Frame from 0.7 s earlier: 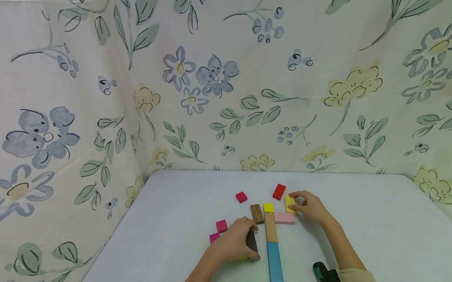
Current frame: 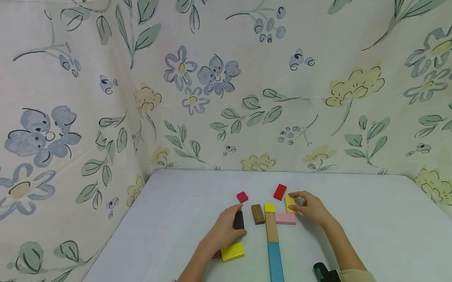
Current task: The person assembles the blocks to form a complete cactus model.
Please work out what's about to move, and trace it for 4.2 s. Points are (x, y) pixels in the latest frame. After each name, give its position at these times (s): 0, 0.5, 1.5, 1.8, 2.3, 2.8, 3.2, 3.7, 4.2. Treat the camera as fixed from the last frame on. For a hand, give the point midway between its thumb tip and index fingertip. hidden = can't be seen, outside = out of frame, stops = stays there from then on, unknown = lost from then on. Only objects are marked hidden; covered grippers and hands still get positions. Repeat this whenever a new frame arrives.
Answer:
left hand: (245, 221) (247, 220) (277, 239) (278, 246) stops
right hand: (290, 203) (290, 202) (287, 193) (284, 194) (282, 193) (282, 191) (284, 189) (285, 187) (289, 186)

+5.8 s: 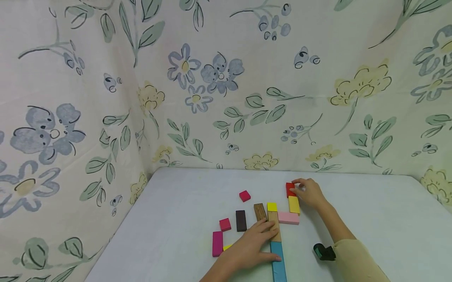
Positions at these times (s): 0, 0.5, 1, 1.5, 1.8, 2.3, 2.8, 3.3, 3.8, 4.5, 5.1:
right hand: (293, 188) (293, 188) (293, 188) (294, 191) (294, 198) (291, 206) (291, 206) (289, 204) (288, 200) (289, 201) (288, 205)

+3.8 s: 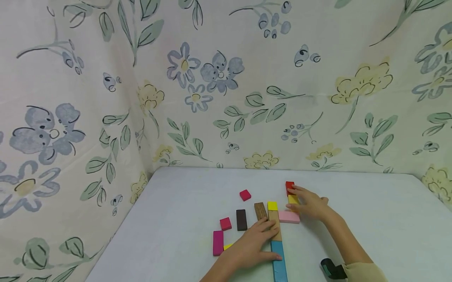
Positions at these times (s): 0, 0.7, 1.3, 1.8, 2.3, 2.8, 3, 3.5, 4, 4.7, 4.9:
brown wood-grain block: (261, 211) (261, 211) (261, 211) (261, 211) (261, 211) (261, 211) (261, 211) (262, 203) (268, 191) stops

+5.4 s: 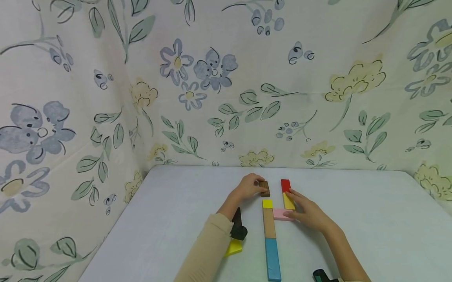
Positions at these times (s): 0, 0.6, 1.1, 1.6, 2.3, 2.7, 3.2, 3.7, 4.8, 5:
left hand: (266, 186) (267, 189) (267, 190) (267, 191) (267, 190) (264, 185) (255, 178) (243, 198) (238, 245) (239, 246)

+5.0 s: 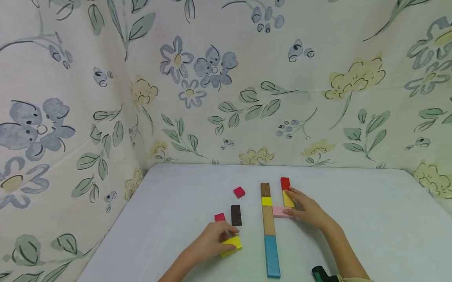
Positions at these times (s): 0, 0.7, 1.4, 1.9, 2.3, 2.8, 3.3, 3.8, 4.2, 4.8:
bright yellow rectangular block: (231, 245) (235, 250) (237, 250) (239, 244) (240, 238) (249, 216) (253, 193) (257, 181) (260, 175) (261, 173)
left hand: (239, 244) (240, 253) (242, 253) (244, 247) (245, 240) (253, 217) (256, 194) (261, 182) (263, 175) (263, 173)

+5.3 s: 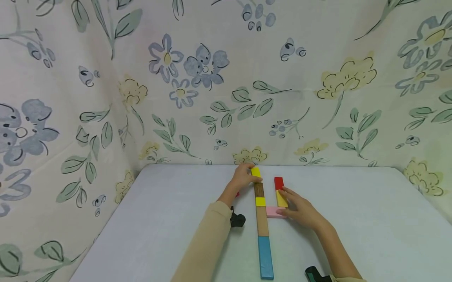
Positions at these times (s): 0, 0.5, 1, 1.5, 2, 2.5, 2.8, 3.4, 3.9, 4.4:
left hand: (258, 173) (256, 173) (258, 175) (258, 175) (256, 171) (247, 166) (239, 167) (219, 180) (212, 206) (214, 220)

